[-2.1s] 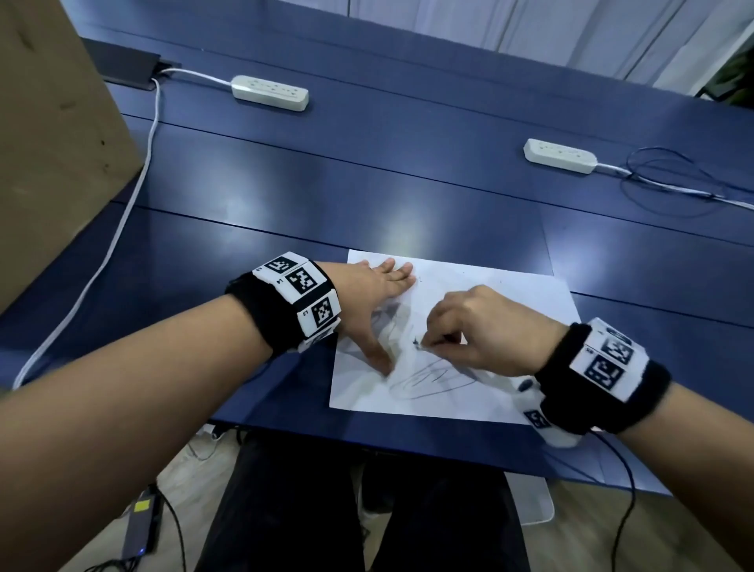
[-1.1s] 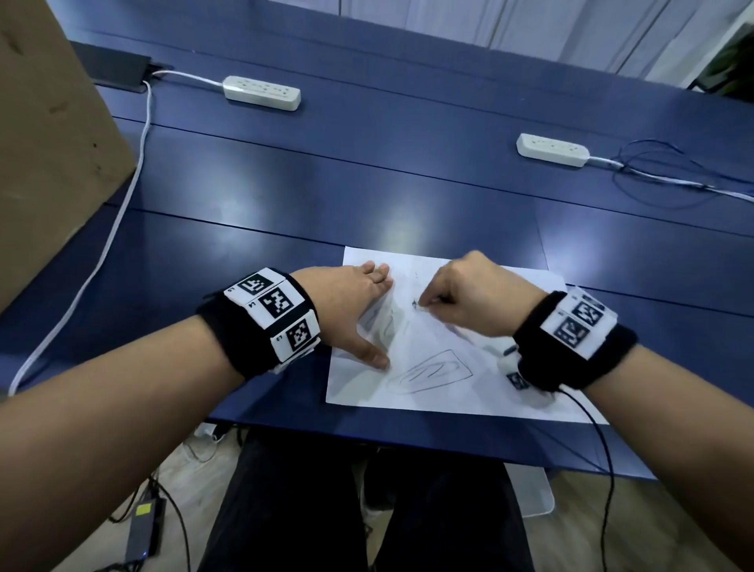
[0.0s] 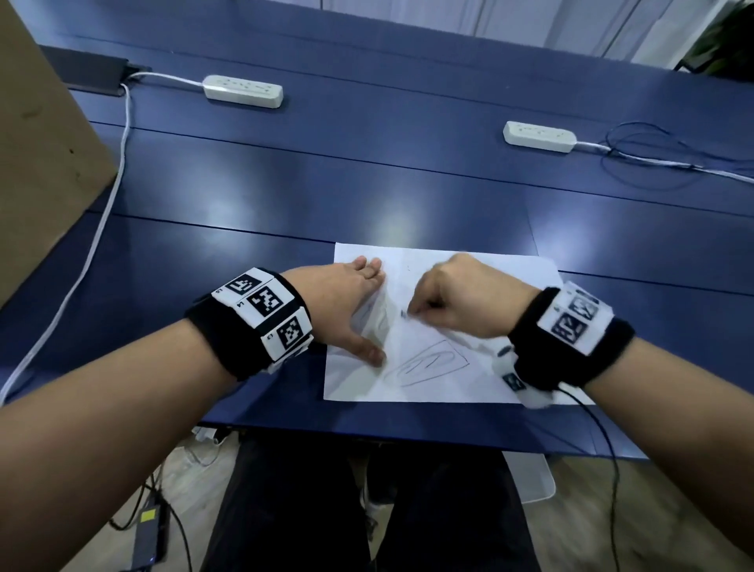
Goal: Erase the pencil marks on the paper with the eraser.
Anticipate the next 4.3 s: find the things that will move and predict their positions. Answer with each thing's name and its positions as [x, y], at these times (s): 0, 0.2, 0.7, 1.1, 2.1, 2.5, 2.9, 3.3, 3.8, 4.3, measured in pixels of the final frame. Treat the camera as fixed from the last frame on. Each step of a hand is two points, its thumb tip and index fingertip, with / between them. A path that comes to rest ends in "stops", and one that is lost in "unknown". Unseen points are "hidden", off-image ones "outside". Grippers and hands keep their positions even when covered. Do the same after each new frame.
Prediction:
small white eraser: [406, 314] [404, 319] [398, 337] [393, 337] [390, 295] [388, 298] [386, 294] [381, 291] [383, 313] [374, 317]
left hand: [384, 358]/[381, 264] [384, 359]/[381, 265] [370, 361]/[383, 265] stops
right hand: [424, 312]/[410, 318] [420, 320]/[411, 326] [413, 340]/[410, 344] [408, 339]/[403, 344] [406, 294]/[392, 295] [404, 297]/[392, 300] [398, 291]/[389, 298] [398, 289]/[385, 293] [398, 313]/[387, 316] [386, 316]/[378, 323]

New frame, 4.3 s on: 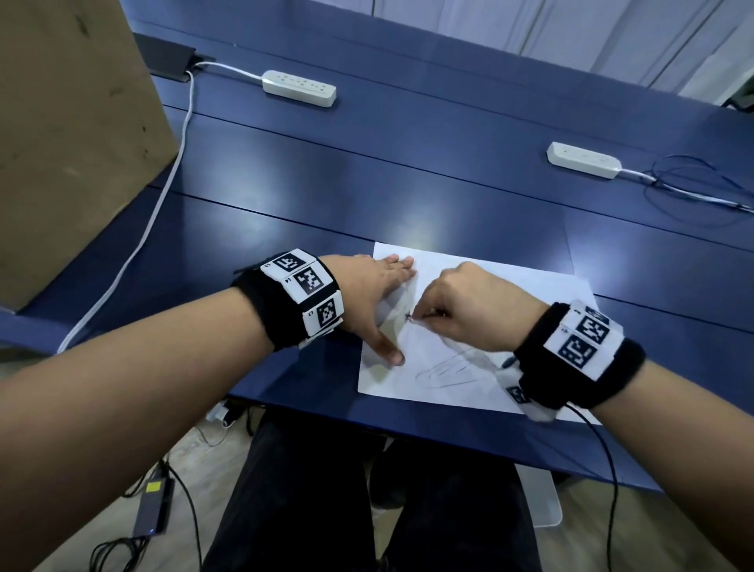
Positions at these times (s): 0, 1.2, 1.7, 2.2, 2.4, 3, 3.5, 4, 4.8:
small white eraser: [411, 317] [407, 300] [417, 302] [408, 331] [423, 286] [477, 326] [462, 343] [440, 386] [435, 380]
left hand: [402, 359]/[416, 261] [381, 358]/[398, 265] [379, 357]/[398, 265] [378, 357]/[398, 265] [379, 356]/[398, 264] [394, 352]/[419, 271] [415, 379]/[435, 300] [415, 380]/[438, 303] [416, 387]/[437, 302]
right hand: [424, 318]/[414, 323] [419, 302]/[410, 306] [428, 303]/[420, 309] [421, 337]/[412, 339] [439, 285]/[424, 286] [481, 325]/[478, 328] [471, 345]/[458, 347] [460, 392]/[441, 393] [450, 385]/[435, 387]

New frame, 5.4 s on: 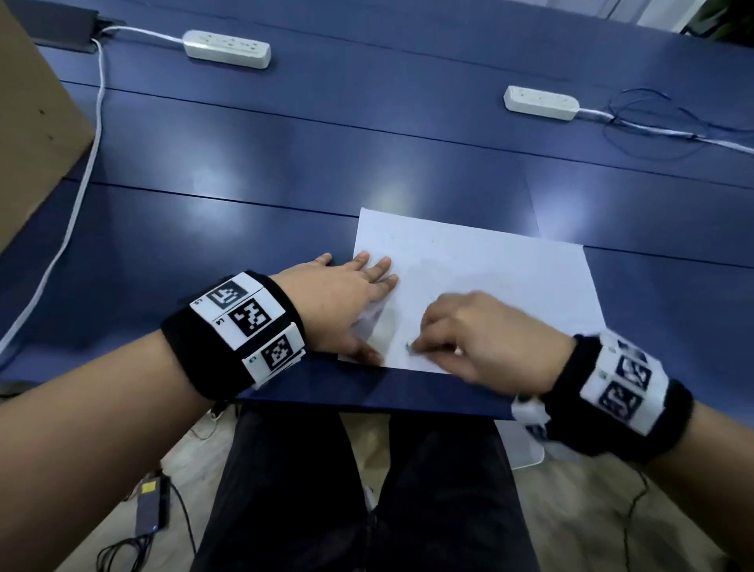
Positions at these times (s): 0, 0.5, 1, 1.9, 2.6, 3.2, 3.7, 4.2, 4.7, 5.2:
small white eraser: [412, 349] [415, 358] [427, 327] [432, 325] [425, 358] [436, 341] [431, 374] [438, 343] [444, 319] [444, 331]
left hand: [383, 360]/[397, 270] [379, 359]/[397, 270] [382, 360]/[399, 271] [382, 359]/[414, 281] [399, 360]/[430, 292] [397, 361]/[430, 291] [397, 361]/[435, 290] stops
right hand: [428, 356]/[413, 358] [436, 365]/[419, 366] [443, 329]/[424, 330] [452, 325]/[437, 332] [446, 362]/[424, 364] [452, 348]/[432, 350] [454, 384]/[436, 387] [455, 347]/[436, 349] [464, 319]/[445, 322] [463, 338]/[445, 338]

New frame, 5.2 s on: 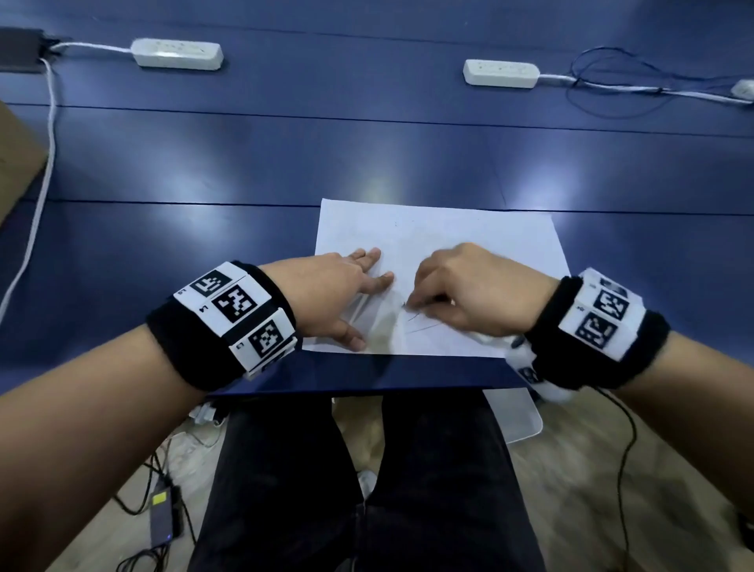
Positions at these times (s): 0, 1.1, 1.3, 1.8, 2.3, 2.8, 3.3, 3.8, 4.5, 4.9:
small white eraser: [409, 308] [418, 295] [420, 336] [423, 308] [429, 289] [429, 290] [429, 334] [434, 330] [440, 331] [443, 327]
right hand: [428, 312]/[411, 315] [437, 292]/[420, 296] [435, 340]/[421, 343] [441, 308]/[424, 311] [446, 284]/[429, 287] [446, 290]/[429, 293] [444, 334]/[430, 336] [449, 325]/[433, 327] [455, 333]/[441, 336] [457, 326]/[441, 331]

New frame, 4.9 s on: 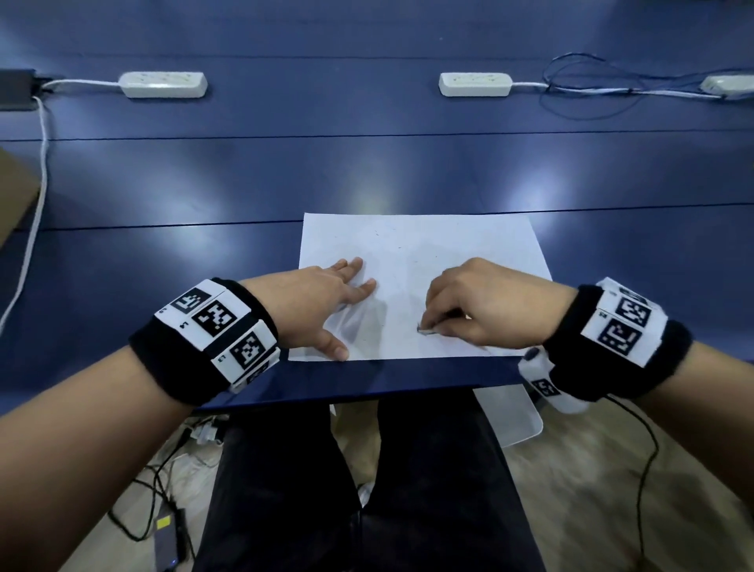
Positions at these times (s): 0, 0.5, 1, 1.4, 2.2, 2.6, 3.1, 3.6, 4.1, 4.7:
small white eraser: [424, 330] [428, 333] [426, 317] [430, 322] [435, 332] [441, 337] [427, 295] [451, 314] [455, 322] [435, 340]
white paper sheet with pencil marks: [422, 284] [422, 284] [422, 284] [422, 284] [422, 284] [422, 284] [422, 284] [422, 285] [383, 284] [387, 275]
left hand: [349, 353]/[380, 274] [361, 352]/[383, 272] [408, 352]/[424, 275] [407, 351]/[423, 274] [407, 352]/[423, 274] [405, 352]/[423, 274] [407, 351]/[426, 273] [395, 354]/[415, 276] [415, 349]/[428, 273] [414, 341]/[435, 272]
right hand: [437, 328]/[423, 334] [438, 332]/[428, 335] [446, 316]/[428, 320] [447, 324]/[431, 328] [452, 337]/[439, 341] [457, 339]/[441, 344] [441, 295]/[423, 298] [456, 315]/[451, 312] [463, 323]/[460, 321] [451, 338]/[435, 345]

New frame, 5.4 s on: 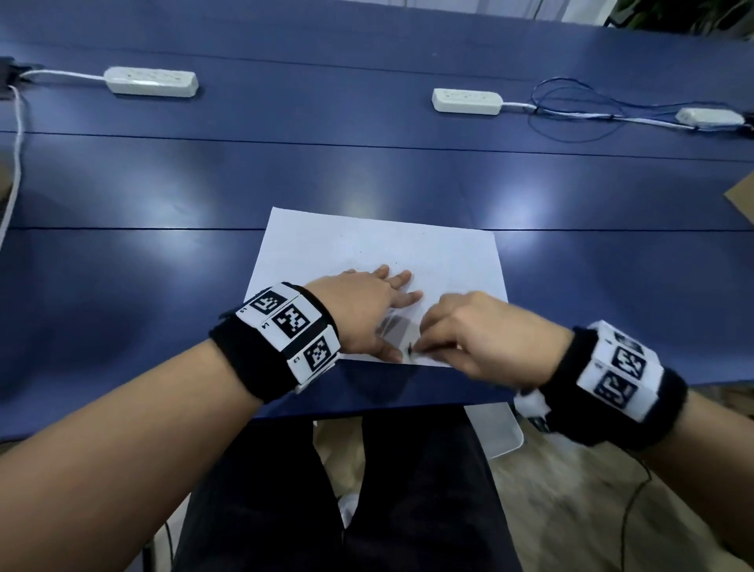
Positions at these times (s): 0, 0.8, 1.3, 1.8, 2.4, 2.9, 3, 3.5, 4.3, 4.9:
small white eraser: [415, 351] [426, 359] [428, 316] [434, 317] [438, 354] [444, 311] [444, 311] [450, 350] [455, 359] [459, 305]
right hand: [434, 356]/[421, 362] [443, 364]/[428, 369] [440, 318]/[423, 319] [447, 320]/[432, 323] [454, 356]/[440, 358] [457, 313]/[442, 314] [456, 316]/[443, 317] [464, 355]/[450, 355] [468, 359]/[454, 361] [473, 305]/[456, 306]

